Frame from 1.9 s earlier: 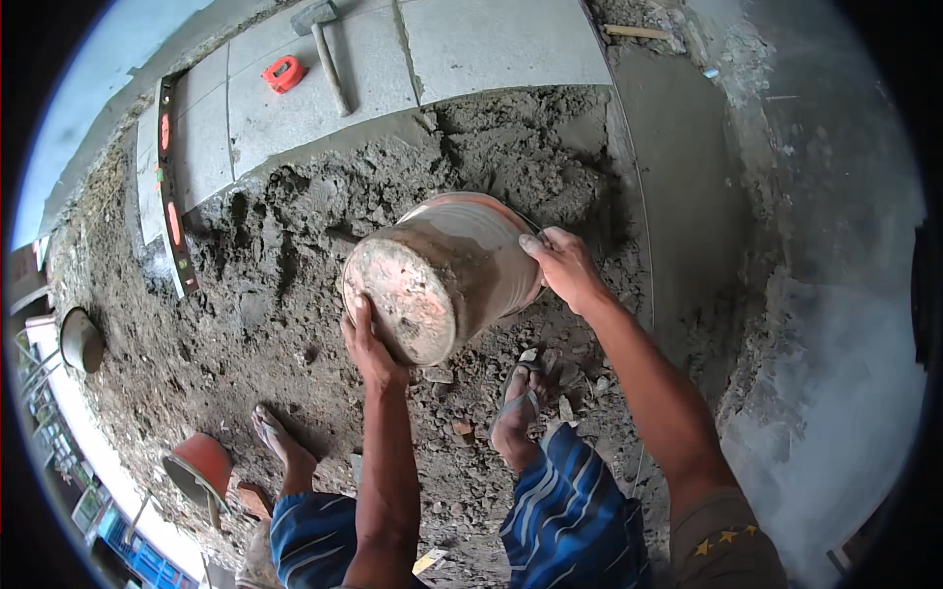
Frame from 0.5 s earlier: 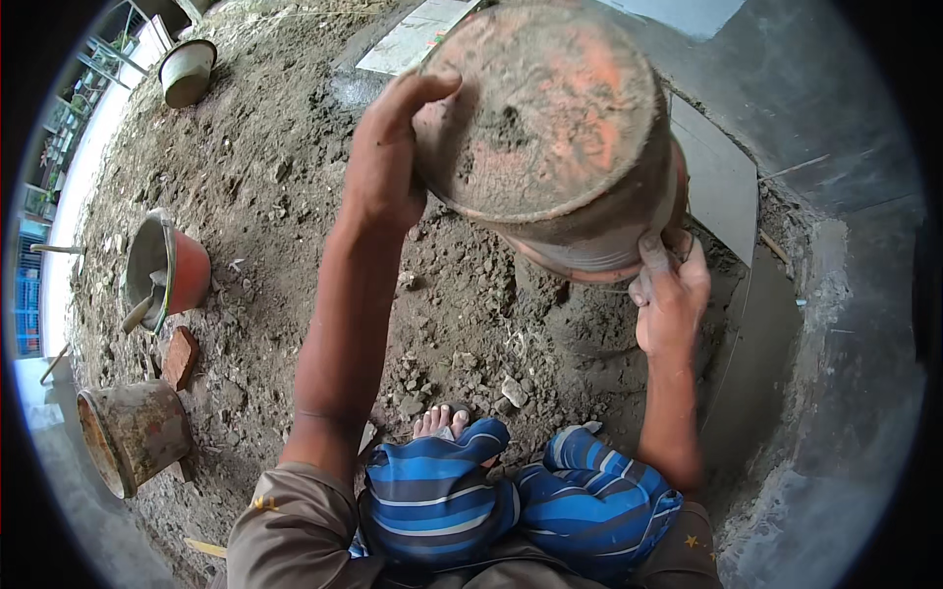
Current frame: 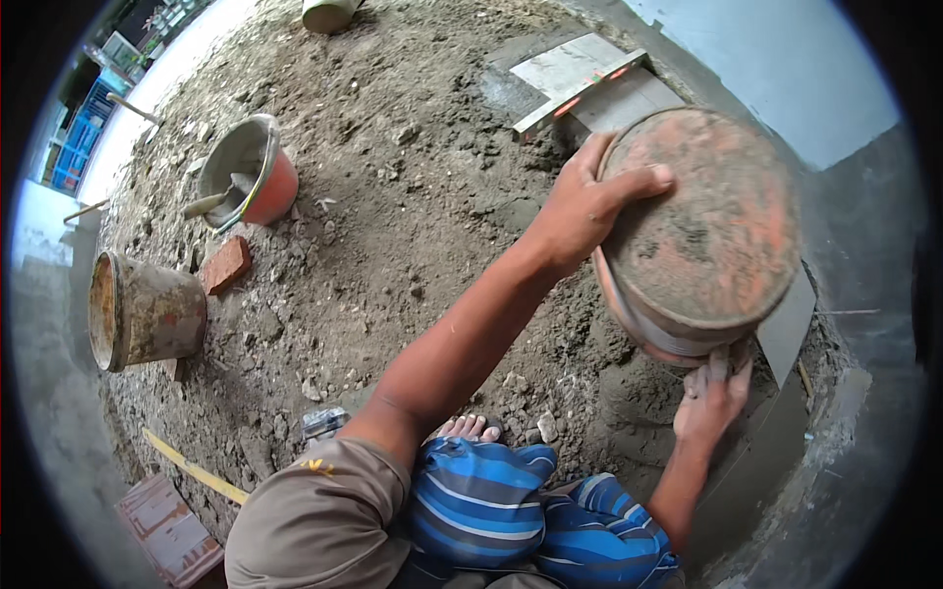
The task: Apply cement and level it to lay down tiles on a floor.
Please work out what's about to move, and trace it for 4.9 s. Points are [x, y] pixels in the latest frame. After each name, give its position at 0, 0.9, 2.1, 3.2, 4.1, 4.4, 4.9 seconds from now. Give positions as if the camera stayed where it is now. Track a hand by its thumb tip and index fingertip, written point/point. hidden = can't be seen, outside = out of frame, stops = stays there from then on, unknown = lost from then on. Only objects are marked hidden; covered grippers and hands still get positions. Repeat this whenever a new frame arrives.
cement-coated orange bucket: [695, 236] [350, 70] [301, 43] stops
rectangular plastering trowel: [324, 426] [324, 426] [459, 321] [727, 445] [746, 437] [740, 441] [750, 427]
left hand: [668, 185]/[647, 154] [322, 171]/[396, 129] [429, 364]/[424, 339] [626, 331]/[621, 307] [606, 423]/[639, 382] [586, 436]/[614, 390] [599, 436]/[624, 390]
right hand: [713, 350]/[721, 345] [571, 29]/outside [443, 374]/[463, 362] [709, 460]/[711, 471] [745, 432]/[733, 437] [736, 437]/[729, 435] [732, 424]/[737, 425]

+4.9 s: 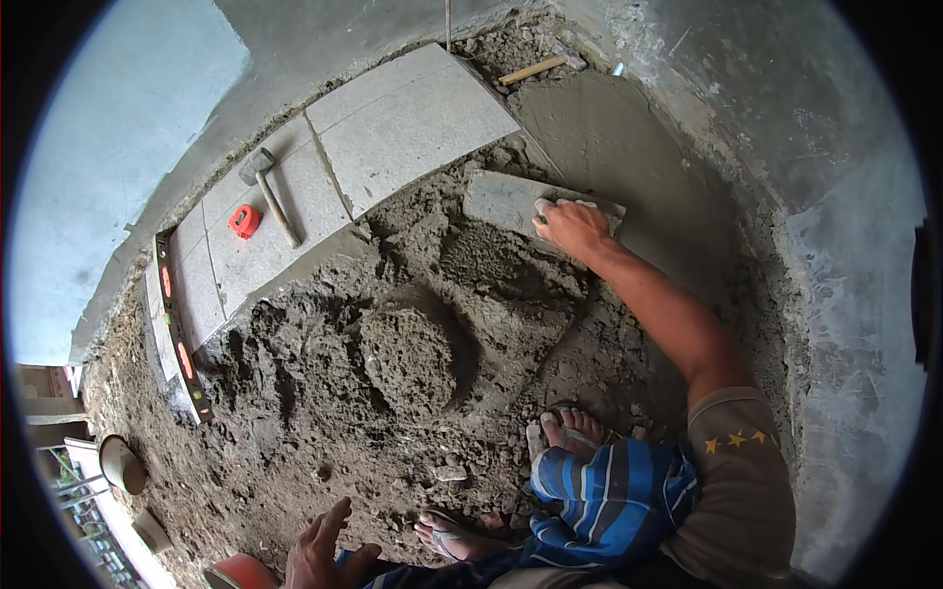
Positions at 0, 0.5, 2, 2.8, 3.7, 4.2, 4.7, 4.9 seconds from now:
rectangular plastering trowel: [538, 211] [560, 217] [539, 227] [546, 214] [545, 250] [469, 235] [510, 224] [482, 266]
left hand: [368, 550]/[343, 502] [369, 575]/[340, 530] [373, 586]/[342, 540] [371, 576]/[340, 526] [370, 583]/[335, 535] [370, 571]/[336, 518] outside/[331, 564] outside/[332, 543]
right hand: [535, 224]/[543, 211] [549, 190]/[562, 186] [539, 216]/[547, 223] [541, 199]/[551, 199] [537, 236]/[547, 234] [477, 251]/[484, 236] [503, 219]/[510, 228] [473, 260]/[480, 268]

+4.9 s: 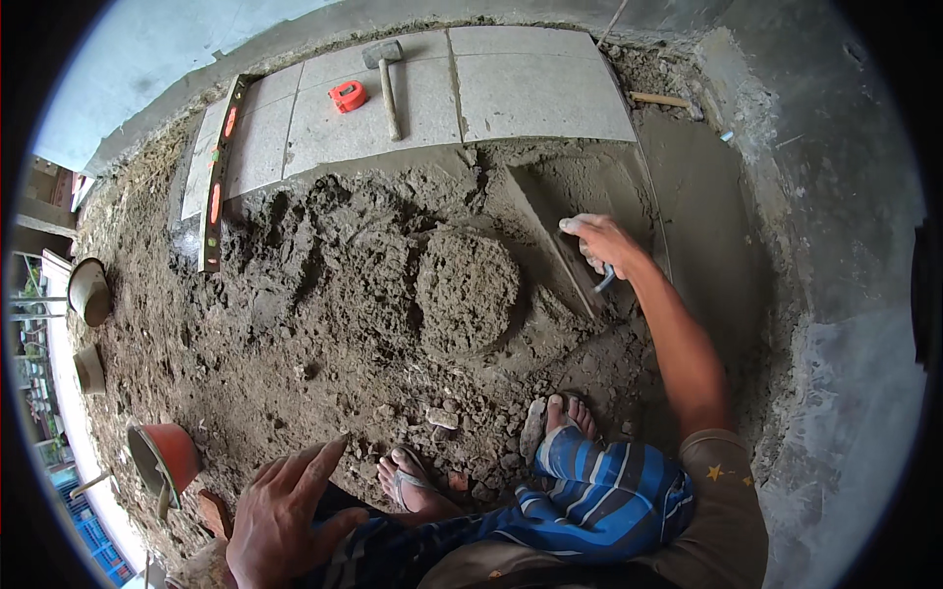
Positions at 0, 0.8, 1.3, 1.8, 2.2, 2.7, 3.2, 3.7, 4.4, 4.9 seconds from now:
rectangular plastering trowel: [563, 240] [536, 199] [551, 187] [551, 195] [555, 304] [644, 320] [623, 276] [647, 270] [614, 234] [690, 261]
left hand: [354, 517]/[338, 444] [413, 505]/[386, 424] [400, 518]/[371, 437] [392, 540]/[383, 464] [380, 498]/[376, 422] [421, 518]/[436, 455] [432, 504]/[448, 440] [433, 483]/[454, 414] [409, 478]/[423, 413] [394, 492]/[396, 430]
right hand: [566, 230]/[565, 240] [529, 203]/[539, 191] [541, 201]/[553, 192] [552, 190]/[564, 187] [563, 310]/[564, 297] [645, 321]/[654, 318] [627, 278]/[635, 274] [646, 272]/[657, 272] [615, 241]/[625, 236] [692, 253]/[698, 253]

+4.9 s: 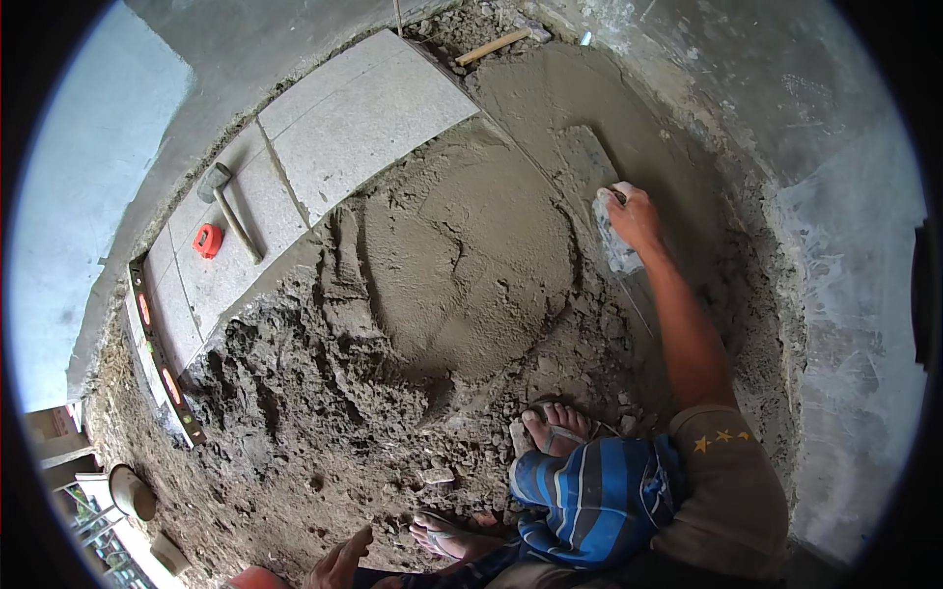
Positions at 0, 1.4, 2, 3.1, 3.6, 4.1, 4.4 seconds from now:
rectangular plastering trowel: [604, 199] [510, 183] [462, 204] [488, 218] [408, 245] [457, 246] [387, 285]
right hand: [601, 191]/[610, 185] [505, 181]/[517, 175] [447, 209]/[463, 205] [486, 217]/[496, 212] [396, 249]/[412, 239] [455, 239]/[464, 224] [396, 295]/[403, 280]

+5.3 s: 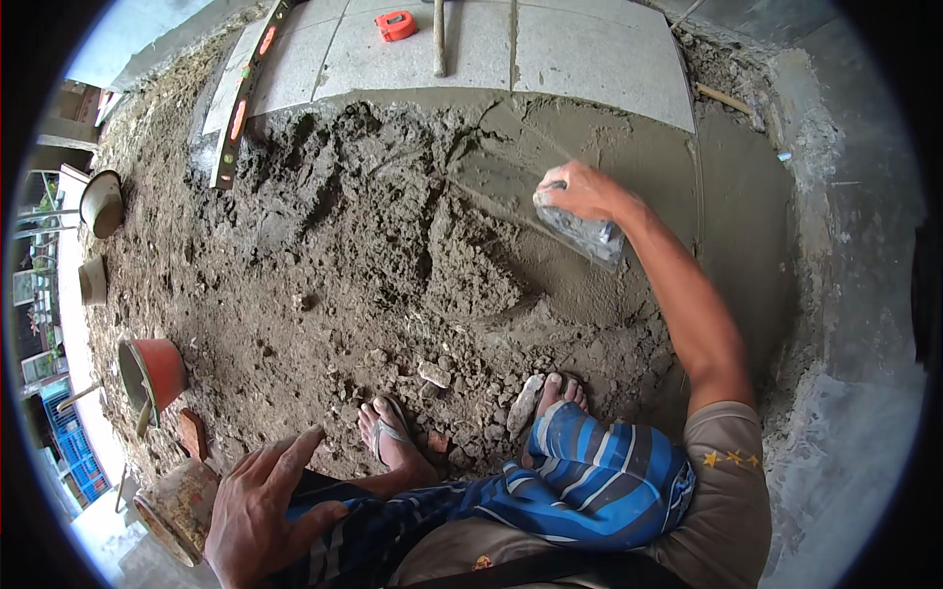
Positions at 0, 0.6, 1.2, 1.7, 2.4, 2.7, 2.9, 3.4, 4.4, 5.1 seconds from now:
rectangular plastering trowel: [538, 206] [444, 125] [360, 97] [526, 87] [560, 138] [498, 123] [478, 136] [443, 144] [416, 110] [659, 159]
left hand: [352, 509]/[315, 428] [361, 534]/[343, 455] [396, 452]/[375, 439] [369, 438]/[349, 407] [339, 522]/[312, 454] [341, 520]/[312, 455] [332, 514]/[302, 455] [355, 538]/[333, 476] [335, 549]/[310, 481] [334, 525]/[310, 458]
right hand: [546, 200]/[547, 192] [424, 113]/[447, 107] [344, 85]/[362, 75] [499, 76]/[527, 73] [547, 122]/[552, 118] [480, 115]/[492, 108] [460, 127]/[476, 119] [427, 133]/[444, 124] [408, 102]/[425, 89] [649, 147]/[655, 141]

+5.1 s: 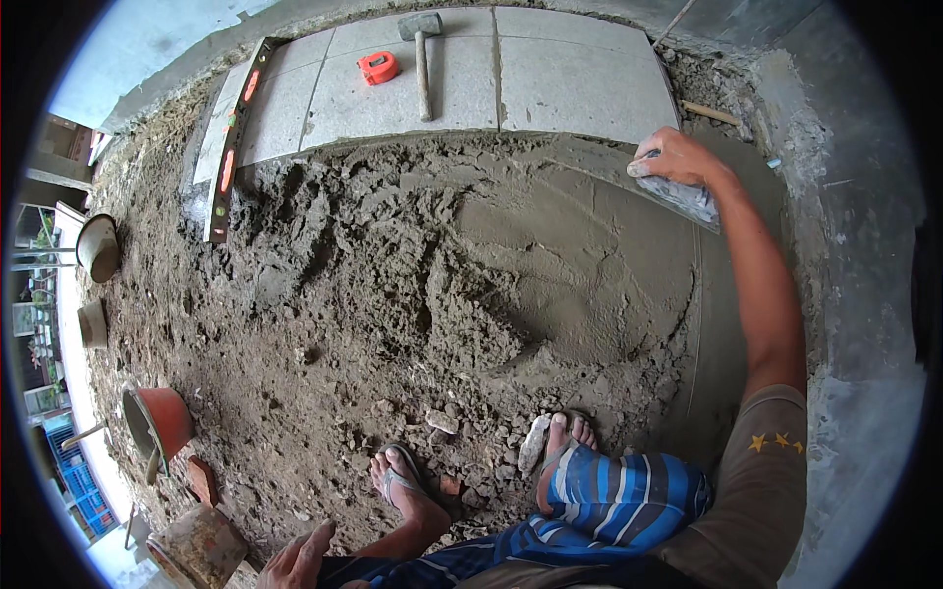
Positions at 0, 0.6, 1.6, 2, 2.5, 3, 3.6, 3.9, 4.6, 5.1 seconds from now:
rectangular plastering trowel: [648, 184] [527, 205] [450, 332] [620, 346] [512, 288] [654, 320] [671, 339] [594, 285] [537, 317] [615, 232]
left hand: [357, 586]/[325, 525] [373, 587]/[341, 520] [351, 576]/[358, 511] [364, 551]/[389, 488] [370, 568]/[416, 513] [364, 573]/[410, 516] [376, 545]/[411, 486] [381, 533]/[408, 473] [381, 562]/[410, 493] [358, 552]/[381, 484]
right hand: [638, 174]/[643, 165] [522, 198]/[532, 191] [444, 325]/[461, 320] [611, 361]/[626, 355] [496, 299]/[505, 306] [647, 327]/[658, 319] [680, 330]/[689, 328] [590, 275]/[600, 272] [541, 341]/[552, 316] [610, 229]/[619, 230]

